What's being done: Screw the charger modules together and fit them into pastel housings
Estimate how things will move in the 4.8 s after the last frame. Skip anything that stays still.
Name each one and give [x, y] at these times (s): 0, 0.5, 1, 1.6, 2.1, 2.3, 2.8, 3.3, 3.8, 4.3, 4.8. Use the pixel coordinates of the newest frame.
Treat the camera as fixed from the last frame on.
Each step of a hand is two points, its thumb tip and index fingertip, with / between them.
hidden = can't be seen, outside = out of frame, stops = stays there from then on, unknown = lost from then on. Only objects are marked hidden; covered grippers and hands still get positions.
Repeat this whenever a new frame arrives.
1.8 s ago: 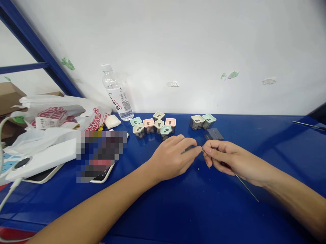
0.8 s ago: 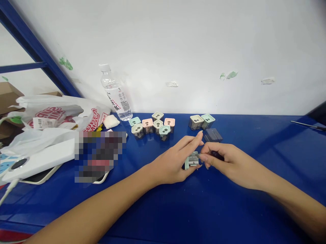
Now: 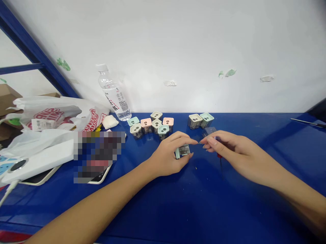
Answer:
red and purple handled screwdriver: [220, 153] [214, 154] [217, 151] [218, 149] [220, 147] [221, 147] [220, 147] [214, 150] [216, 150] [212, 150] [213, 150]
mint green sharpener top: [182, 152] [182, 156] [183, 160] stops
left hand: [193, 154]/[200, 145] [193, 159]/[198, 158] [194, 165]/[198, 162] [195, 168]/[199, 163] [197, 168]/[199, 167] [198, 168]/[198, 167] [197, 166]/[195, 168] [194, 163]/[192, 166] [196, 164]/[193, 164] [194, 170]/[195, 162] [194, 169]/[195, 162]
right hand: [206, 140]/[203, 148] [210, 140]/[214, 154] [214, 137]/[214, 148] [218, 136]/[216, 147] [227, 129]/[220, 143] [228, 129]/[220, 142] [226, 132]/[221, 144] [216, 148]/[215, 149] [219, 148]/[219, 148] [212, 146]/[214, 150] [214, 145]/[215, 149]

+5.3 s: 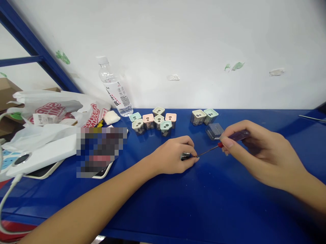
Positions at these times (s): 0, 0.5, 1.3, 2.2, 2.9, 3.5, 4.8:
red and purple handled screwdriver: [221, 144] [224, 143] [217, 147] [214, 154] [212, 150] [212, 150] [224, 141]
left hand: [197, 160]/[197, 160] [203, 165]/[201, 153] [211, 177]/[203, 151] [211, 179]/[202, 151] [211, 179]/[201, 151] [212, 178]/[201, 151] [204, 171]/[202, 143]
right hand: [221, 141]/[223, 143] [223, 138]/[226, 139] [220, 148]/[219, 143] [216, 162]/[224, 160] [225, 149]/[214, 146] [218, 151]/[219, 155] [230, 130]/[239, 149]

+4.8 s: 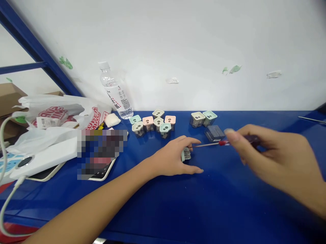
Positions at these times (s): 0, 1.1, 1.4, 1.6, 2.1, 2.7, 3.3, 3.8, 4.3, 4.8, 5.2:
red and purple handled screwdriver: [222, 143] [223, 152] [219, 159] [215, 165] [215, 162] [211, 137] [211, 133] [206, 142] [217, 155] [219, 154] [223, 147]
mint green sharpener top: [186, 155] [186, 146] [189, 152] [187, 153] [189, 153] [178, 133] [178, 125] stops
smoky transparent sharpener housing: [214, 134] [204, 149] [199, 153] [197, 156] [200, 156] [187, 142] [179, 132] stops
cream sharpener top: [198, 116] [198, 116] [198, 116] [198, 116] [198, 116] [197, 115] [198, 128] [192, 134] [185, 153] [185, 149] [181, 144]
smoky transparent sharpener housing: [196, 123] [196, 123] [196, 123] [196, 123] [196, 123] [195, 122] [192, 124] [191, 126] [195, 152] [201, 151] [205, 148]
left hand: [203, 173]/[201, 145] [201, 166]/[197, 128] [207, 177]/[203, 129] [210, 179]/[200, 125] [215, 178]/[203, 130] [182, 140]/[178, 128] [174, 132]/[174, 129] [185, 141]/[183, 138] [197, 167]/[194, 149] [193, 165]/[191, 145] [190, 148]/[185, 139]
right hand: [227, 132]/[237, 151] [203, 159]/[201, 149] [200, 164]/[192, 149] [197, 166]/[192, 153] [195, 159]/[193, 157] [197, 135]/[198, 119] [197, 133]/[205, 132] [197, 140]/[194, 125] [197, 160]/[193, 146] [204, 157]/[194, 141] [208, 152]/[201, 139]

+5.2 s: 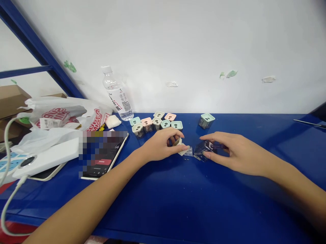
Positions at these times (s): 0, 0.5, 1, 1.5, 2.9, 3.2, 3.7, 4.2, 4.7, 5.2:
red and purple handled screwdriver: [220, 148] [220, 145] [198, 154] [211, 153] [209, 153] [210, 155] [211, 154] [217, 150] [217, 149] [223, 142]
cream sharpener top: [180, 145] [177, 141] [182, 134] [179, 134] [182, 144] [184, 147] [188, 149] [193, 148] [192, 150] [181, 150]
smoky transparent sharpener housing: [202, 150] [208, 139] stops
clear plastic blade holder: [188, 152] [188, 152] [187, 149] [198, 143] [192, 152] [193, 155] [196, 154] [199, 152] [198, 153] [186, 149]
left hand: [188, 149]/[183, 140] [184, 146]/[182, 140] [185, 141]/[187, 127] [185, 132]/[185, 122] [193, 142]/[194, 145] [195, 145]/[196, 147] [198, 147]/[200, 148] [205, 169]/[203, 138] [206, 164]/[202, 145] [196, 159]/[189, 146]
right hand: [205, 153]/[199, 141] [206, 145]/[205, 129] [188, 153]/[188, 148] [202, 147]/[191, 141] [191, 153]/[196, 161] [192, 156]/[203, 166] [194, 158]/[207, 168] [196, 150]/[214, 164] [193, 153]/[209, 165] [217, 129]/[221, 142]

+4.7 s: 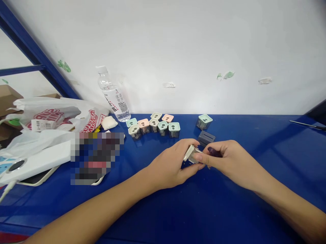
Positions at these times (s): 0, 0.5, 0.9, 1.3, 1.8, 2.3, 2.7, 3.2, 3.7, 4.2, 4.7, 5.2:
red and purple handled screwdriver: [214, 152] [221, 145] [212, 144] [210, 146] [210, 147] [211, 147] [210, 148] [212, 146] [212, 152] [208, 155] [205, 152] [204, 153]
cream sharpener top: [189, 153] [179, 152] [176, 154] [178, 159] [179, 157] [181, 161] [182, 164] [183, 163] [184, 161] [185, 160] stops
clear plastic blade holder: [195, 156] [184, 152] [179, 153] [181, 159] [181, 156] hidden hidden hidden hidden [188, 159] [188, 153] [187, 155]
small metal blade: [195, 161] [195, 161] [195, 161] [195, 161] [195, 161] [196, 164] [195, 162] [194, 159] [194, 156] [192, 157] [187, 156] [186, 158]
left hand: [204, 167]/[199, 147] [194, 162]/[186, 148] [187, 158]/[187, 151] [190, 164]/[190, 158] [193, 165]/[190, 154] [196, 166]/[197, 161] [192, 165]/[197, 160] [193, 163]/[197, 163] [193, 159]/[196, 159] [196, 163]/[198, 155] [193, 158]/[196, 139] [193, 158]/[198, 142]
right hand: [190, 156]/[207, 168] [214, 131]/[219, 144] [213, 135]/[211, 141] [212, 137]/[210, 143] [209, 137]/[208, 143] [213, 136]/[210, 144] [210, 138]/[209, 147] [213, 135]/[211, 143] [199, 154]/[203, 157] [200, 155]/[201, 160] [191, 150]/[201, 160] [189, 152]/[197, 158]

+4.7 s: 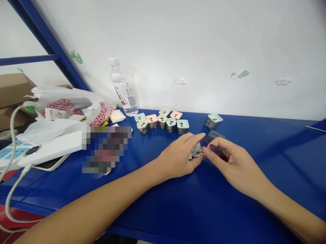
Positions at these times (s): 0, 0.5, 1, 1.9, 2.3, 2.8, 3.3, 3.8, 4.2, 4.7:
red and purple handled screwdriver: [216, 150] [215, 151] [219, 146] [226, 142] [227, 142] [226, 142] [225, 144] [222, 149] [223, 150] [218, 153]
cream sharpener top: [193, 153] [192, 155] [183, 148] [185, 151] [185, 152] [185, 152] [184, 153] [185, 155] [187, 156] [188, 157]
clear plastic blade holder: [197, 150] [196, 152] [187, 147] [187, 151] [187, 151] [187, 152] [187, 152] [187, 154] [190, 154] [191, 155]
small metal blade: [198, 153] [195, 155] [187, 147] [187, 151] [187, 151] [187, 151] [186, 151] [188, 153] [189, 154] [190, 156]
left hand: [202, 155]/[207, 137] [202, 155]/[208, 140] [193, 149]/[193, 149] [200, 158]/[198, 152] [198, 154]/[197, 155] [198, 154]/[198, 155] [198, 153]/[197, 154] [197, 155]/[197, 156] [193, 159]/[205, 141] [191, 159]/[207, 139]
right hand: [202, 147]/[211, 158] [199, 149]/[207, 156] [220, 139]/[215, 146] [235, 136]/[223, 138] [236, 135]/[223, 137] [236, 136]/[224, 138] [224, 141]/[222, 141] [223, 147]/[220, 147] [228, 148]/[223, 147] [221, 154]/[219, 148]

